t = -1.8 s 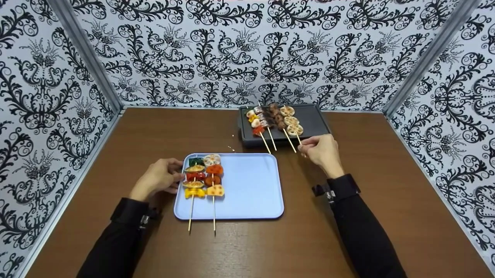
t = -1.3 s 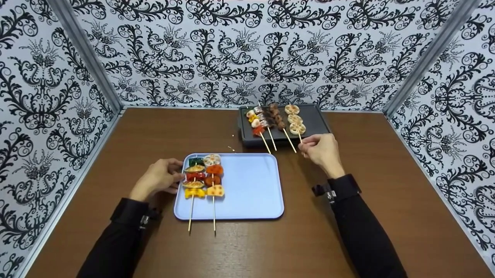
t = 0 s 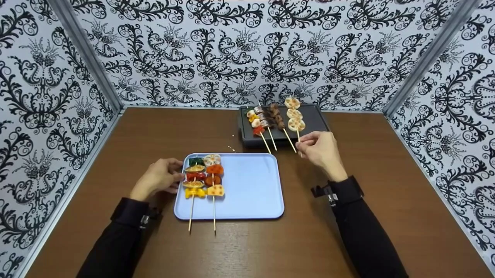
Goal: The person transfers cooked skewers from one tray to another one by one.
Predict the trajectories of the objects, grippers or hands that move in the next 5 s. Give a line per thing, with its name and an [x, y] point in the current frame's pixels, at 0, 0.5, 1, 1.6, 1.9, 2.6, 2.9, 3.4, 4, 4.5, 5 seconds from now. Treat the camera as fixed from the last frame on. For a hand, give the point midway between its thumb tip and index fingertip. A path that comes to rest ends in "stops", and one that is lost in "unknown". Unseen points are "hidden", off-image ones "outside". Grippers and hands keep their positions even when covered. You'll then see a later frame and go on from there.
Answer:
lotus root slice skewer: [296, 122] [289, 123] [281, 127] [274, 131] [268, 135] [254, 146] [248, 152] [241, 164] [237, 176] [235, 181] [231, 184]
right hand: [301, 145] [293, 149] [286, 153] [279, 159] [274, 163] [261, 175] [258, 181] [250, 191] [249, 202] [246, 208] [234, 215]

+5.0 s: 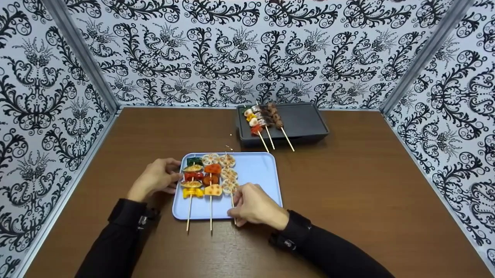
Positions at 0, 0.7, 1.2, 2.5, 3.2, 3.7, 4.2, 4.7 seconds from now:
right hand: [233, 214] [232, 207] [238, 194] [252, 160] [269, 147] [279, 142] [285, 139] [288, 141]

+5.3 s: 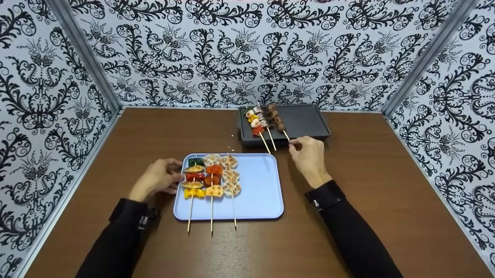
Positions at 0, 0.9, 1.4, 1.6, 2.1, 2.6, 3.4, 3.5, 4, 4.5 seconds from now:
brown meatball skewer: [281, 127] [282, 129] [283, 128] [285, 128] [285, 128] [285, 127] [277, 131] [277, 133] [269, 140] [262, 153]
right hand: [292, 145] [289, 151] [290, 151] [290, 151] [290, 150] [288, 150] [281, 155] [280, 157] [275, 168] [270, 179]

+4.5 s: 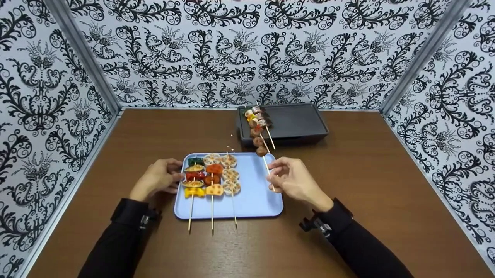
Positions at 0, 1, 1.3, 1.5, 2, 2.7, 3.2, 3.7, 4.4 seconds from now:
brown meatball skewer: [261, 151] [250, 170] [250, 174] [249, 177] [248, 183] [243, 184] stops
right hand: [269, 177] [259, 196] [259, 200] [257, 203] [254, 209] [247, 211] [248, 209] [248, 204] [253, 192]

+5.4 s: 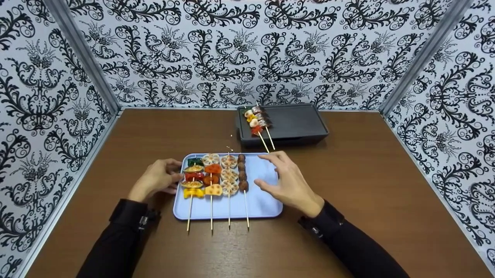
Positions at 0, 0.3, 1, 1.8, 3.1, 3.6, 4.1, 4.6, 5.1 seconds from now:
right hand: [258, 170] [261, 164] [268, 154] [263, 140] [264, 144] [265, 143] [265, 145] [262, 148] [261, 149]

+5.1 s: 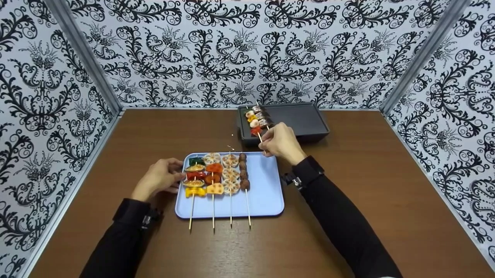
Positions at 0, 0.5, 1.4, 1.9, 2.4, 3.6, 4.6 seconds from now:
mushroom and bell pepper skewer: [255, 129] [255, 129] [257, 131] [260, 137] [262, 146] [266, 168] [260, 187]
right hand: [262, 148] [260, 148] [262, 152] [265, 160] [268, 170] [272, 194] [267, 211]

